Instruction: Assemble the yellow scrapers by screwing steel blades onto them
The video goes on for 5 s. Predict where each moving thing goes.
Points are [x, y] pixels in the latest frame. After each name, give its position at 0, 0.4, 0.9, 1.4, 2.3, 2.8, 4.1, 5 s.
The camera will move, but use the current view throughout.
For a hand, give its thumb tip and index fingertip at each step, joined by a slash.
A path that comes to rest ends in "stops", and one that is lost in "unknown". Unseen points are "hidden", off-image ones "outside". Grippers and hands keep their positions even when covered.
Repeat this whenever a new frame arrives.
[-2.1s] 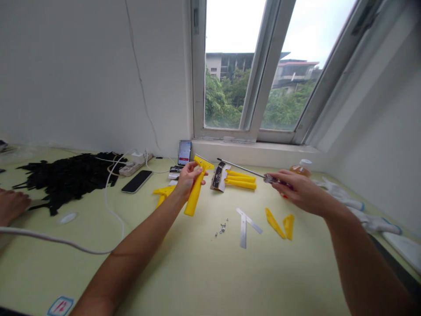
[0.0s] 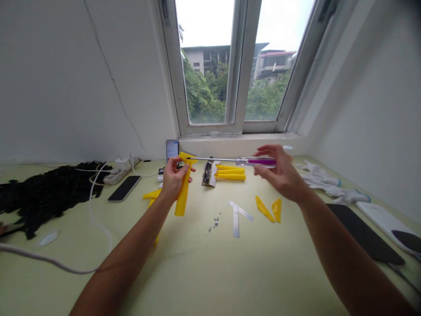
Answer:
purple-handled screwdriver: [238, 161] [239, 158] [242, 158] [241, 160] [240, 161] [239, 162] [238, 163] [209, 202]
left hand: [193, 165]/[183, 162] [194, 165]/[185, 163] [198, 167]/[189, 165] [197, 167]/[188, 166] [199, 169]/[189, 168] [198, 169]/[188, 168] [198, 169]/[189, 167] [184, 164]/[181, 160]
right hand: [256, 163]/[258, 153] [265, 155]/[263, 150] [266, 156]/[264, 146] [265, 158]/[262, 151] unknown

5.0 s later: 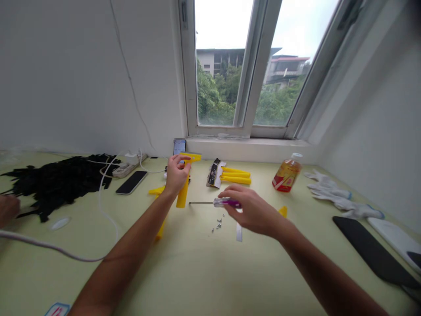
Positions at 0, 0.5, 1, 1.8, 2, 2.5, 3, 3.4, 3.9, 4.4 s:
purple-handled screwdriver: [216, 203] [199, 243] stops
yellow scraper with blade: [184, 180] [201, 183] [224, 184] [234, 178] [239, 172] [240, 173] [225, 183] [225, 199] [250, 191] [232, 183]
black and white cardboard sleeve: hidden hidden [180, 185] [186, 179] [196, 177] [223, 178] [236, 173] [235, 169] [229, 164] [213, 181]
left hand: [192, 164]/[189, 159] [205, 170]/[198, 171] [225, 191]/[224, 190] [190, 188]/[180, 175] [197, 188]/[193, 173] [216, 198]/[222, 169] [230, 198]/[228, 164] [234, 189]/[224, 157] [230, 160]/[228, 163] [212, 179]/[208, 180]
right hand: [228, 206]/[219, 201] [202, 249]/[204, 234] [235, 182]/[235, 183] [245, 172]/[248, 173] [251, 167]/[255, 168] [253, 167]/[255, 168] [247, 172]/[242, 164] [240, 174]/[242, 163] [243, 161]/[245, 151] [243, 188]/[239, 183]

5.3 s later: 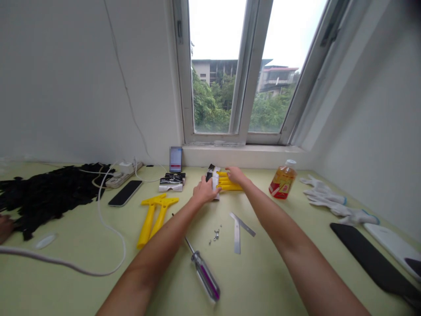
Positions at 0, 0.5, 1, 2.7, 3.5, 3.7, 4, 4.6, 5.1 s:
yellow scraper handle: [160, 219] [160, 219] [160, 219] [157, 229] [188, 220] [188, 226] [190, 221] [189, 200] [185, 199]
left hand: [220, 188]/[212, 181] [222, 196]/[214, 178] [222, 195]/[217, 180] [171, 204]/[170, 197] [202, 197]/[205, 197] [206, 199]/[208, 194] [206, 196]/[205, 190] [209, 167]/[206, 164] [206, 171]/[204, 166]

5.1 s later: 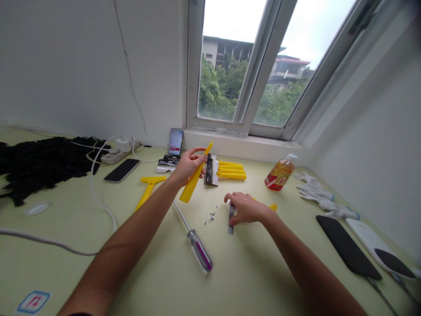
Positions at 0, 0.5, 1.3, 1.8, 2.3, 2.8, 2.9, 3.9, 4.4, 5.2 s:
yellow scraper handle: [195, 177] [196, 179] [201, 185] [213, 203] [212, 206] [213, 208] [212, 209] [198, 193] [199, 195] [202, 200]
steel blade: [231, 219] [231, 219] [238, 196] [248, 192] [249, 193] [247, 194] [245, 193] [222, 171] [223, 173] [229, 177]
yellow clamp plate: [263, 214] [263, 214] [263, 214] [263, 214] [263, 214] [263, 214] [263, 214] [258, 211] [257, 211] [255, 166]
left hand: [210, 155]/[207, 150] [212, 158]/[208, 153] [220, 169]/[222, 168] [238, 191]/[239, 192] [240, 198]/[243, 193] [240, 199]/[240, 196] [240, 197]/[239, 195] [219, 176]/[217, 176] [221, 178]/[219, 178] [227, 181]/[223, 181]
right hand: [231, 226]/[226, 205] [230, 225]/[222, 203] [232, 197]/[236, 184] [241, 189]/[242, 167] [240, 189]/[239, 170] [241, 189]/[238, 171] [241, 189]/[238, 171] [256, 212]/[250, 195] [254, 211]/[252, 197] [260, 170]/[254, 165]

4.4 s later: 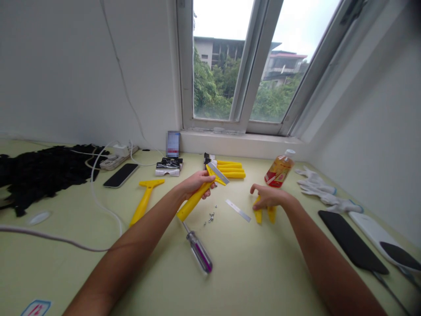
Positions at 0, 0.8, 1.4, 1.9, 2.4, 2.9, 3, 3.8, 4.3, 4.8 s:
yellow scraper handle: [197, 196] [200, 201] [205, 206] [205, 206] [201, 198] [190, 189] [191, 189] [195, 191] stops
steel blade: [218, 173] [224, 176] [226, 177] [228, 177] [224, 168] [212, 163] [212, 163] [220, 169] stops
yellow clamp plate: [258, 209] [251, 164] [229, 182] [227, 181] [221, 170] [208, 164] [209, 164] [217, 170] stops
left hand: [218, 177]/[216, 178] [223, 181]/[221, 181] [230, 187]/[227, 186] [229, 181]/[227, 184] [224, 171]/[221, 174] [210, 164]/[208, 167] [211, 165]/[209, 168] [219, 173]/[217, 175] stops
right hand: [255, 209]/[252, 195] [256, 168]/[251, 163] [234, 182]/[231, 180] [232, 182]/[232, 177] [232, 178]/[231, 174] [215, 214]/[213, 217] [217, 214]/[215, 217] [233, 193]/[227, 195] [226, 207]/[224, 207] [218, 206]/[213, 207]

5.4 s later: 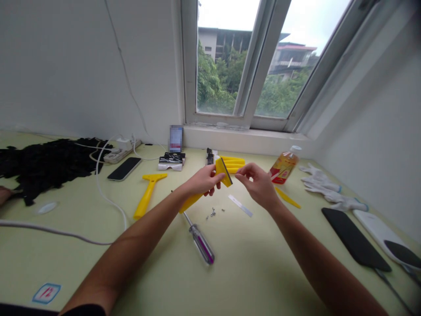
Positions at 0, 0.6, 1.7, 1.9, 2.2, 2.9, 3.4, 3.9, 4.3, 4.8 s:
yellow scraper handle: [203, 190] [210, 197] [213, 202] [214, 203] [213, 202] [211, 206] stops
steel blade: [227, 170] [236, 180] [244, 199] stops
yellow clamp plate: [224, 172] [232, 181] [237, 191] stops
small screw: [236, 175] [232, 179] [234, 182] stops
left hand: [227, 176]/[224, 178] [237, 184]/[233, 187] [243, 192]/[236, 197] stops
right hand: [235, 175]/[239, 177] [232, 177]/[237, 171] [233, 183]/[231, 170] [235, 184]/[230, 173] [234, 183]/[231, 172] [234, 184]/[230, 184] [233, 184]/[232, 185] [235, 184]/[232, 185] [236, 186]/[234, 187] [233, 186]/[237, 181]

